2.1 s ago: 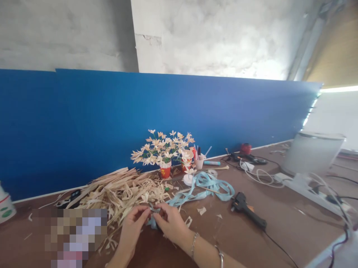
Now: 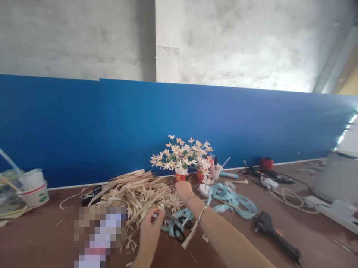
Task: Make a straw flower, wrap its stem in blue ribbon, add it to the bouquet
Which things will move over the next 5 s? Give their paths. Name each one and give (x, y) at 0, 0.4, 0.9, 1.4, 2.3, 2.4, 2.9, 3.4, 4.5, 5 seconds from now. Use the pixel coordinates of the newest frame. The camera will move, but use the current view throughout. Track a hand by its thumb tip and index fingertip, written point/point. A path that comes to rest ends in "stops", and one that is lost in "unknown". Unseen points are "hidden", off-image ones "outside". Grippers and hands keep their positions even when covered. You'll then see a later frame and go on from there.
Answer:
small straw flower: (162, 205) (158, 200) (174, 177) (158, 209) (154, 212) (154, 212) (151, 208) (149, 206) (160, 199) (161, 203)

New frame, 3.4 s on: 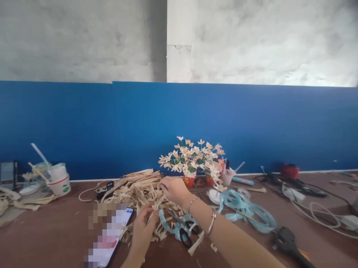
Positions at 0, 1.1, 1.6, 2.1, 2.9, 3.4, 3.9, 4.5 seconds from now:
small straw flower: (156, 206) (167, 201) (168, 204) stops
left hand: (158, 212)/(156, 212) (168, 205)/(171, 205) (169, 209)/(172, 211) (169, 210)/(172, 211) stops
right hand: (160, 185)/(158, 185) (175, 214)/(171, 214) (174, 222)/(170, 222) stops

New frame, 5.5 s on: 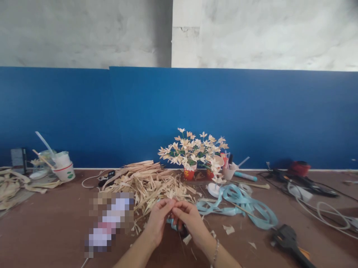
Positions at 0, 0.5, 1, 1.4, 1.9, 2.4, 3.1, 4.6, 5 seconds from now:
small straw flower: (170, 195) (169, 180) (173, 172) (178, 170) (181, 177) (188, 189) (189, 195) (187, 194) (187, 193)
black hot glue gun: (290, 243) (290, 243) (290, 243) (290, 243) (290, 243) (292, 247) (314, 236) (273, 194) (254, 196)
left hand: (174, 200)/(176, 205) (171, 185)/(173, 186) (174, 176)/(175, 176) (179, 172)/(178, 175) (180, 186)/(179, 184) (184, 197)/(186, 198) (180, 206)/(182, 207) (175, 207)/(178, 206) (173, 205)/(177, 204)
right hand: (172, 209)/(172, 211) (171, 216)/(169, 219) (172, 208)/(172, 212) (197, 204)/(194, 207) (248, 215)/(244, 215) (292, 252)/(294, 250) (308, 239)/(313, 235) (256, 195)/(259, 197) (244, 202)/(243, 197)

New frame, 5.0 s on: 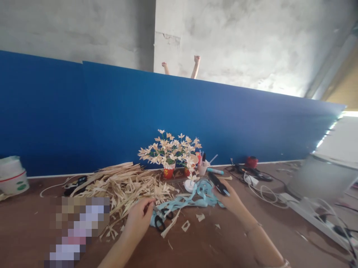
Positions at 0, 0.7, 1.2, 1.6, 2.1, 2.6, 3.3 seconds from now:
black hot glue gun: (219, 185) (171, 208) (172, 207) stops
right hand: (212, 191)/(212, 187) (176, 212)/(173, 209) (176, 211)/(173, 207) (177, 211)/(173, 206) (177, 211)/(174, 208) stops

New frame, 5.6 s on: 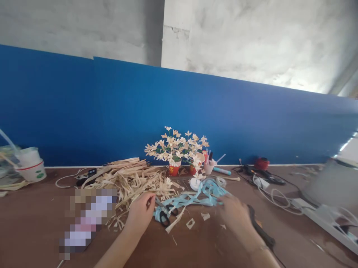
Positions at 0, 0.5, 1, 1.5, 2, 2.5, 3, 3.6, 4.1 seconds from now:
small straw flower: (168, 182) (163, 177) (161, 175) (166, 181) (169, 185) (171, 187) (173, 186) stops
light blue ribbon: (203, 194) (204, 194) (205, 194) (209, 198) (214, 201) (216, 201) stops
left hand: (153, 197)/(157, 197) (148, 193)/(152, 192) (147, 191)/(150, 190) (152, 197)/(155, 194) (154, 199)/(157, 197) (156, 201)/(160, 198) (157, 202)/(162, 200) stops
right hand: (220, 206)/(216, 207) (152, 211)/(153, 211) (169, 191)/(171, 194) (170, 203)/(171, 201) (167, 195)/(166, 198) (170, 191)/(166, 199) stops

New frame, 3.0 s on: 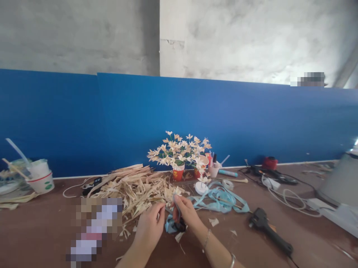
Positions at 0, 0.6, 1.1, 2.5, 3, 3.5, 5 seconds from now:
small straw flower: (177, 191) (179, 191) (179, 192) (172, 197) (172, 205) (170, 205) (169, 206)
left hand: (162, 208)/(167, 206) (163, 210)/(168, 207) (163, 209)/(168, 207) (161, 207)/(166, 204) (171, 210)/(171, 208) (164, 205)/(166, 209) (166, 207)/(169, 209)
right hand: (175, 195)/(171, 206) (176, 195)/(172, 206) (176, 195)/(172, 206) (178, 201)/(174, 203) (174, 206)/(171, 208) (170, 212)/(169, 202) (169, 209)/(167, 208)

